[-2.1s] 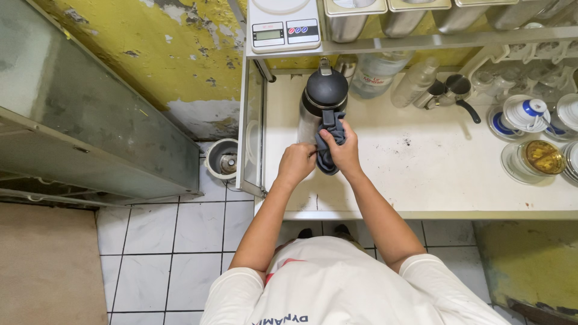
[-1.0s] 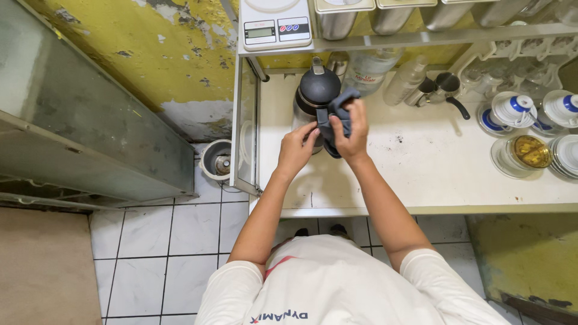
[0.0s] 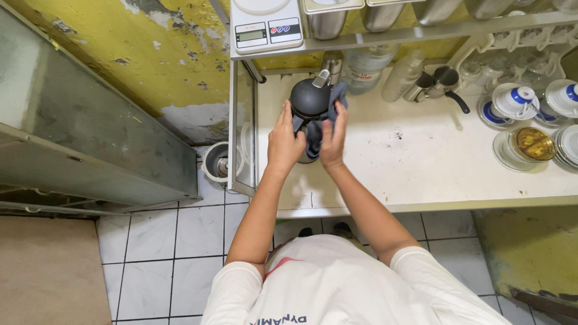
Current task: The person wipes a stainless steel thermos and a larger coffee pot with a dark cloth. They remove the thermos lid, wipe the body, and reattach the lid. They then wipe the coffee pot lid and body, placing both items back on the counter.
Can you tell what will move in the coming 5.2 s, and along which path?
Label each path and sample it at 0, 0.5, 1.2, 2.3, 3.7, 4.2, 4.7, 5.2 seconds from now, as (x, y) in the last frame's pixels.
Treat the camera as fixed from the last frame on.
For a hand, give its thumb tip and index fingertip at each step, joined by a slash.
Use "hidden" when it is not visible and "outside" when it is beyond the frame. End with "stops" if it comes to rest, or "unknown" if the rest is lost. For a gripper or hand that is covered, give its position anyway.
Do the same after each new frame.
stainless steel thermos pot with black lid and handle: (309, 115) (308, 119) (304, 120) (302, 116) (299, 124) (301, 121) (303, 128) (301, 129)
dark blue-grey cloth: (326, 120) (328, 127) (322, 145) (325, 132) (321, 139) (322, 131) (323, 123) (321, 125)
left hand: (298, 130)/(286, 96) (288, 131)/(284, 97) (274, 116)/(287, 89) (316, 115)/(286, 92) (297, 100)/(287, 81) (327, 125)/(291, 79) (308, 139)/(307, 88) (320, 140)/(298, 89)
right hand: (328, 120)/(337, 104) (346, 97)/(329, 96) (334, 108)/(322, 111) (342, 101)/(330, 101) (334, 111)/(324, 108) (329, 103)/(317, 106) (331, 97)/(320, 100) (328, 100)/(317, 104)

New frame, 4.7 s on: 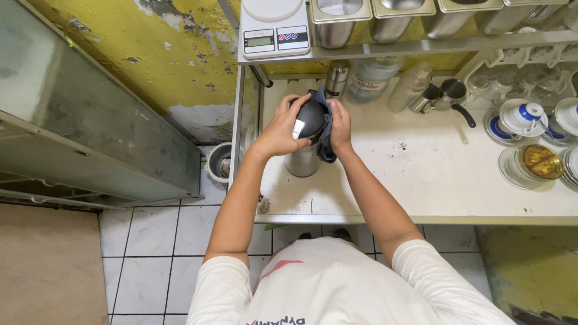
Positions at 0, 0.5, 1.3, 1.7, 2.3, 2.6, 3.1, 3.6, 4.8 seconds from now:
stainless steel thermos pot with black lid and handle: (304, 134) (302, 135) (299, 130) (299, 129) (286, 122) (291, 124) (291, 125) (290, 124) (287, 128)
dark blue-grey cloth: (325, 129) (323, 131) (319, 131) (320, 130) (303, 129) (318, 142) (318, 148) (316, 145) (316, 152)
left hand: (309, 145)/(309, 94) (321, 147)/(301, 95) (310, 139)/(295, 80) (309, 143)/(288, 86) (293, 140)/(270, 97) (291, 144)/(276, 99) (289, 136)/(273, 100) (289, 133)/(272, 99) (286, 134)/(268, 103)
right hand: (334, 104)/(322, 106) (330, 106)/(320, 110) (323, 99)/(312, 106) (323, 106)/(318, 116) (309, 116)/(308, 116) (319, 116)/(316, 119) (323, 129)/(321, 130) (320, 127)/(318, 129) (322, 126)/(317, 125)

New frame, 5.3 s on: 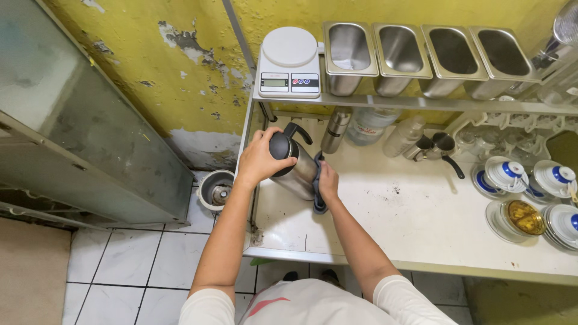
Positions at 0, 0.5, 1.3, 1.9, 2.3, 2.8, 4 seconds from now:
stainless steel thermos pot with black lid and handle: (294, 161) (290, 159) (288, 157) (290, 148) stops
dark blue-grey cloth: (319, 183) (304, 166) (309, 174) (309, 163) (306, 170) (306, 158) (297, 187)
left hand: (295, 163)/(280, 133) (301, 160)/(286, 130) (287, 151)/(270, 127) (294, 144)/(294, 122) (305, 150)/(298, 113) (296, 156)/(286, 112) (292, 161)/(273, 119)
right hand: (324, 161)/(320, 161) (310, 152)/(308, 146) (315, 158)/(314, 154) (316, 157)/(317, 147) (322, 151)/(322, 146) (324, 141)/(317, 136) (314, 161)/(310, 159)

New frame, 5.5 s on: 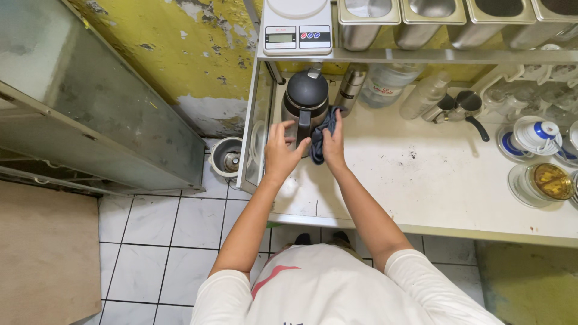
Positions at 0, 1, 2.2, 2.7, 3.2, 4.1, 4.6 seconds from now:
stainless steel thermos pot with black lid and handle: (305, 107) (305, 116) (310, 125) (312, 127) (316, 128) (308, 121) (312, 123)
dark blue-grey cloth: (322, 135) (331, 122) (332, 113) (333, 117) (337, 120) (323, 126) (331, 114)
left hand: (308, 141)/(291, 124) (296, 119)/(301, 128) (278, 96)/(287, 100) (278, 92)/(285, 102) (285, 91)/(290, 93) (286, 92)/(281, 91) (290, 93)/(286, 92)
right hand: (325, 129)/(337, 109) (331, 126)/(343, 109) (333, 118)/(338, 103) (340, 113)/(341, 102) (343, 117)/(345, 106) (321, 129)/(333, 112) (338, 105)/(338, 95)

